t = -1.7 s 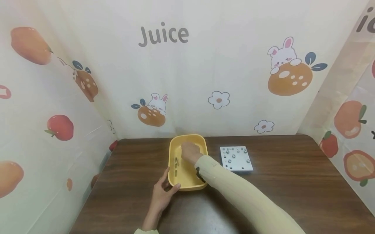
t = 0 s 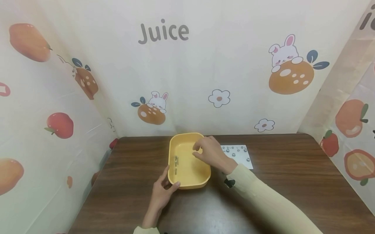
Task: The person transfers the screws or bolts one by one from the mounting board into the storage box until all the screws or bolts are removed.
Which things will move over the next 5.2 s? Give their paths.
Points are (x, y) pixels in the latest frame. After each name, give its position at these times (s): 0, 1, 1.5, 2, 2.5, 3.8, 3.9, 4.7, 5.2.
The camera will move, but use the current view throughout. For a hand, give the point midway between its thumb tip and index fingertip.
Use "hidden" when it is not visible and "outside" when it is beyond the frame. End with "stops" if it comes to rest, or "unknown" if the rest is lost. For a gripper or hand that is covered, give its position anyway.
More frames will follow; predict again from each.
right hand: (193, 153) (211, 155) (218, 154) (224, 154) (230, 153) (229, 152) (229, 152) (225, 149) (223, 149)

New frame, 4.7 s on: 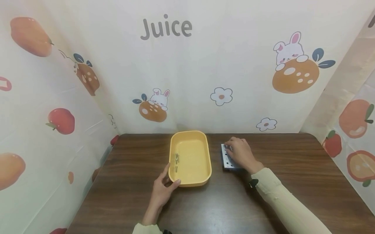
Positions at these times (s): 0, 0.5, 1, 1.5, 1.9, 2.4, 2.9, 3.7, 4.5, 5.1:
small silver screw: (225, 146) hidden hidden hidden hidden hidden hidden (225, 145) (221, 148) (215, 149)
right hand: (227, 148) (225, 148) (225, 146) (225, 146) (225, 147) (225, 146) (225, 147) (226, 145) (220, 149) (215, 150)

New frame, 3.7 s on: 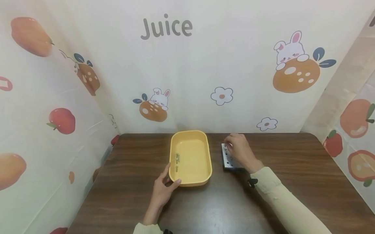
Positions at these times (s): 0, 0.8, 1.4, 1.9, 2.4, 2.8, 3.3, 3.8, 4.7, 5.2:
small silver screw: (226, 145) (221, 148) (216, 149) (212, 149) (205, 151) (201, 156) (196, 158) (195, 157) (189, 159) (184, 160)
right hand: (226, 144) (220, 148) (216, 149) (211, 150) (206, 151) (200, 155) (195, 157) (194, 156) (191, 156) (188, 157)

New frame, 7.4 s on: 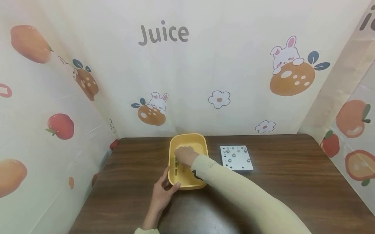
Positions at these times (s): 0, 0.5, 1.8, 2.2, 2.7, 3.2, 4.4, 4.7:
right hand: (180, 160) (180, 161) (190, 157) (190, 157) (192, 156) (196, 156) (212, 153) (218, 153)

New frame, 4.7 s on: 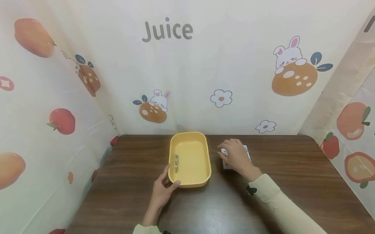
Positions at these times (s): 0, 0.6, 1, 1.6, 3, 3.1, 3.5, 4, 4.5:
right hand: (219, 151) (225, 152) (229, 151) (233, 150) stops

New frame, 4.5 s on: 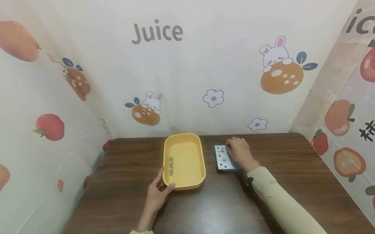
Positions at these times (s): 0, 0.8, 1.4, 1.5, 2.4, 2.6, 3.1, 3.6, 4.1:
small silver screw: (227, 147) (228, 147) (226, 146) (224, 146) (214, 147) (213, 147) (207, 148) (202, 151) (197, 154)
right hand: (227, 148) (229, 146) (227, 145) (226, 145) (216, 147) (214, 147) (208, 148) (202, 150) (198, 154)

